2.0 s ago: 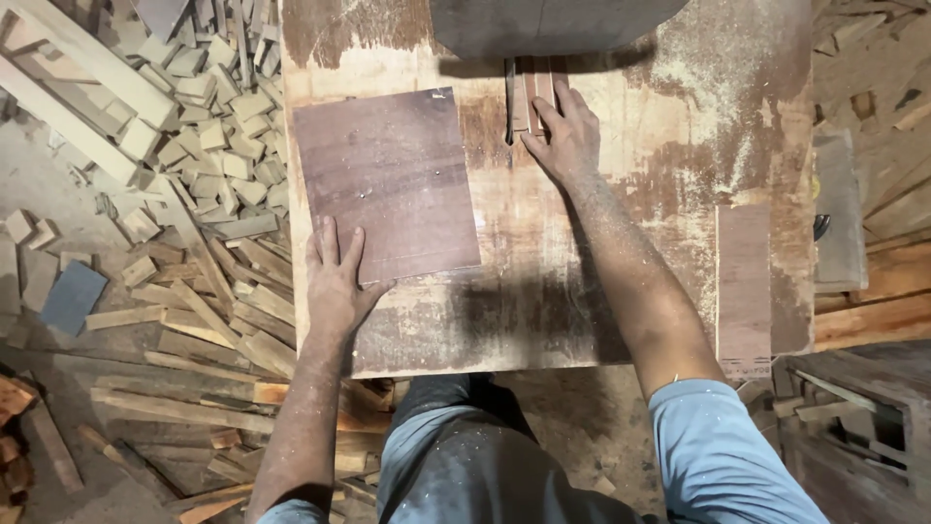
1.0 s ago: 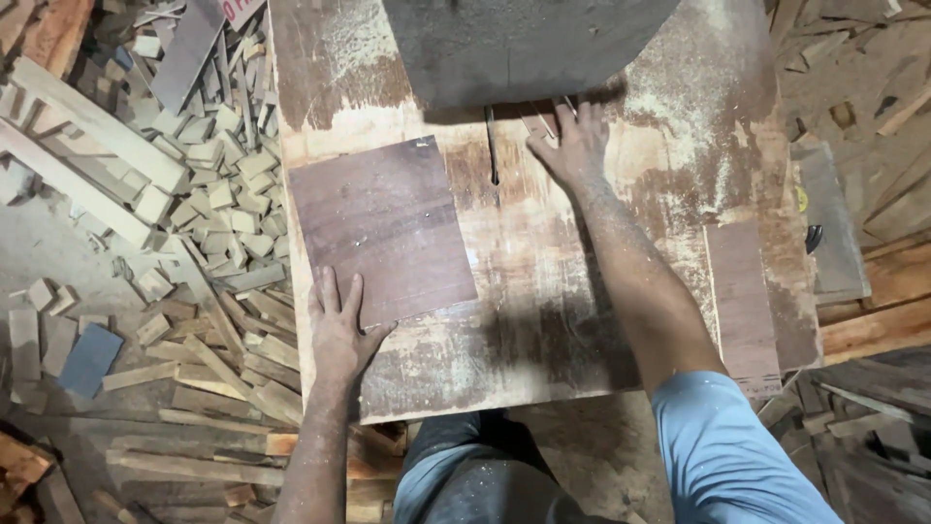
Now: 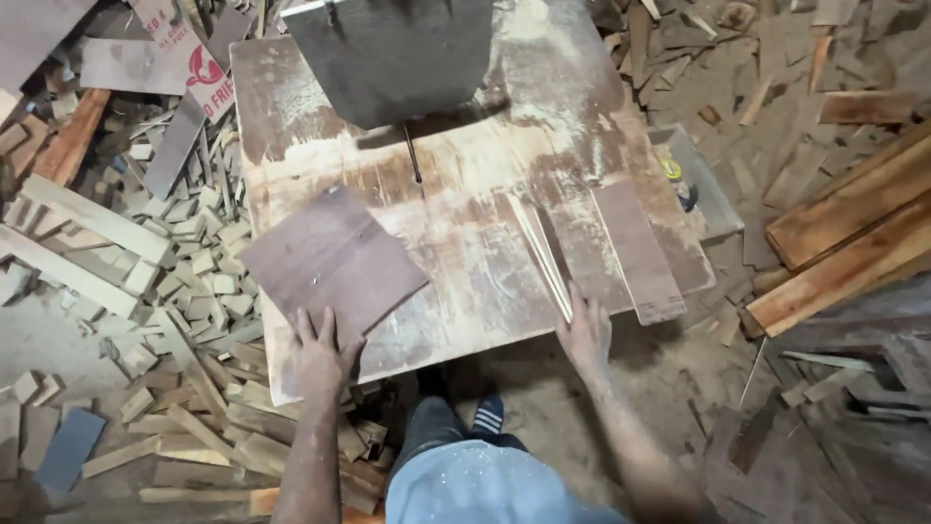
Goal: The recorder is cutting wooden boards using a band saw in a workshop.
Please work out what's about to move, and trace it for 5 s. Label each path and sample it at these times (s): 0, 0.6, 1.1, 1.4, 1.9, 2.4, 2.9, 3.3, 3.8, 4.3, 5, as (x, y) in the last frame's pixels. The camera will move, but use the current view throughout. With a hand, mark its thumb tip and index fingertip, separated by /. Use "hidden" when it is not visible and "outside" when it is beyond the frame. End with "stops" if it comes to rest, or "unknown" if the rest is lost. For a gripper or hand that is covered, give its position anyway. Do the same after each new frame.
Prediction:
square reddish plywood board stack: (333, 266) (333, 327) (385, 315) (406, 316) (408, 310) (395, 268) (392, 261) (390, 259) (389, 252) (387, 245) (389, 233)
bunch of thin plywood strips: (541, 256) (606, 448) hidden hidden hidden hidden hidden hidden hidden hidden hidden
left hand: (363, 341)/(330, 309) (315, 391)/(288, 381) (401, 382)/(352, 374) (439, 395)/(413, 376) (398, 386)/(374, 331) (389, 344)/(361, 289) (387, 339)/(358, 283) (386, 339)/(357, 282) (388, 331)/(358, 277) (386, 320)/(355, 265) (383, 294)/(351, 240)
right hand: (562, 316)/(571, 282) (610, 509)/(621, 478) (668, 362)/(663, 325) (616, 312)/(619, 267) (483, 359)/(480, 322) (474, 313)/(469, 278) (472, 307)/(466, 272) (470, 308)/(464, 271) (470, 298)/(464, 262) (466, 290)/(460, 251) (460, 263)/(455, 228)

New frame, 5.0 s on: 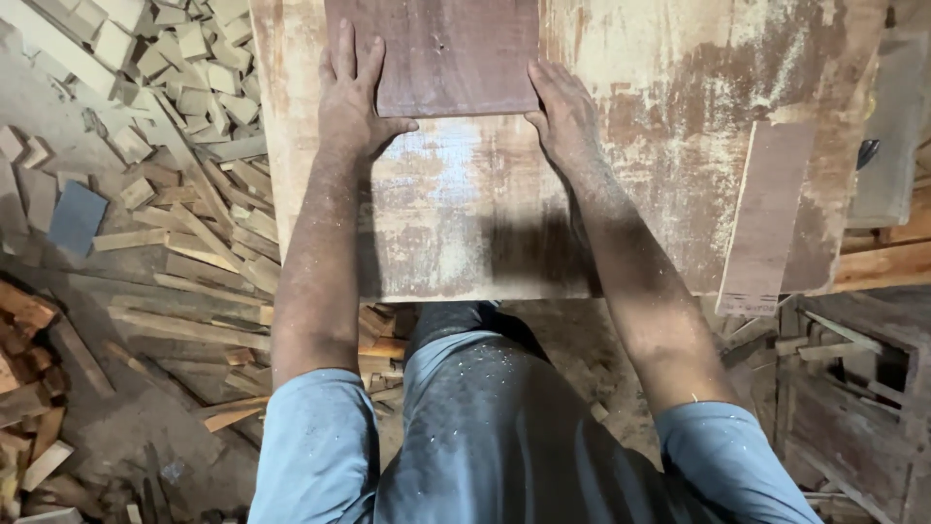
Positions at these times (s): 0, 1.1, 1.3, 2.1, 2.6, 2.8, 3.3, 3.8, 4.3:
square reddish plywood board stack: (436, 44) (437, 69) (437, 63) (447, 58) (449, 63) (449, 63) (451, 54) (447, 52) (445, 47)
left hand: (411, 134)/(378, 40) (417, 177)/(385, 93) (418, 162)/(383, 76) (418, 129)/(382, 37) (417, 119)/(381, 27) (416, 114)/(383, 23) (416, 95)/(382, 13) (418, 88)/(384, 22) (415, 83)/(381, 11)
right hand: (523, 117)/(534, 62) (525, 158)/(535, 112) (524, 141)/(534, 92) (530, 109)/(539, 58) (530, 102)/(538, 50) (528, 94)/(535, 43) (530, 75)/(534, 21) (525, 66)/(528, 25) (525, 55)/(527, 19)

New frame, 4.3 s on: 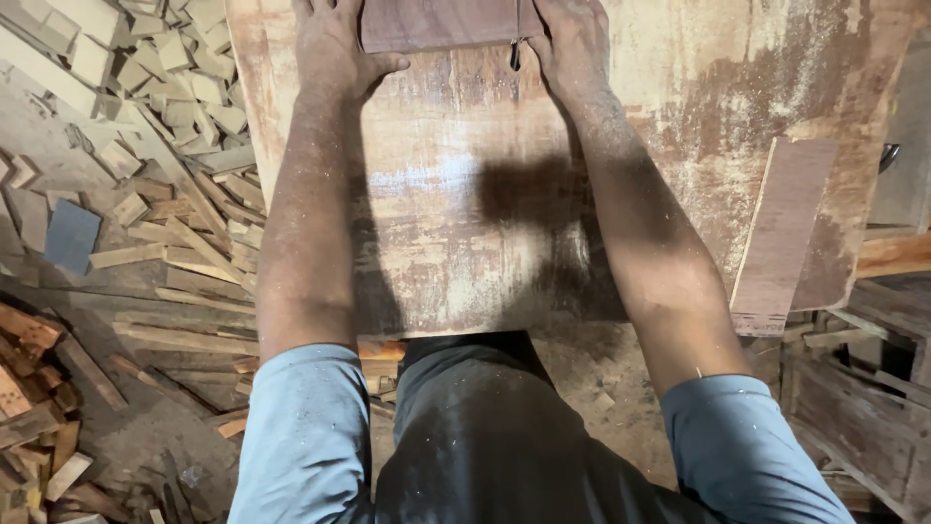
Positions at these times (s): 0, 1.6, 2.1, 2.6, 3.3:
square reddish plywood board stack: (436, 20) outside (286, 112) (260, 114) (307, 194)
bunch of thin plywood strips: (531, 17) outside hidden hidden hidden
single thin plywood strip: hidden hidden (754, 47) (754, 47) outside
left hand: (405, 63)/outside (295, 18)/outside (267, 182)/(229, 163) (258, 206)/(218, 192) (311, 277)/(275, 253)
right hand: (526, 28)/outside outside unknown

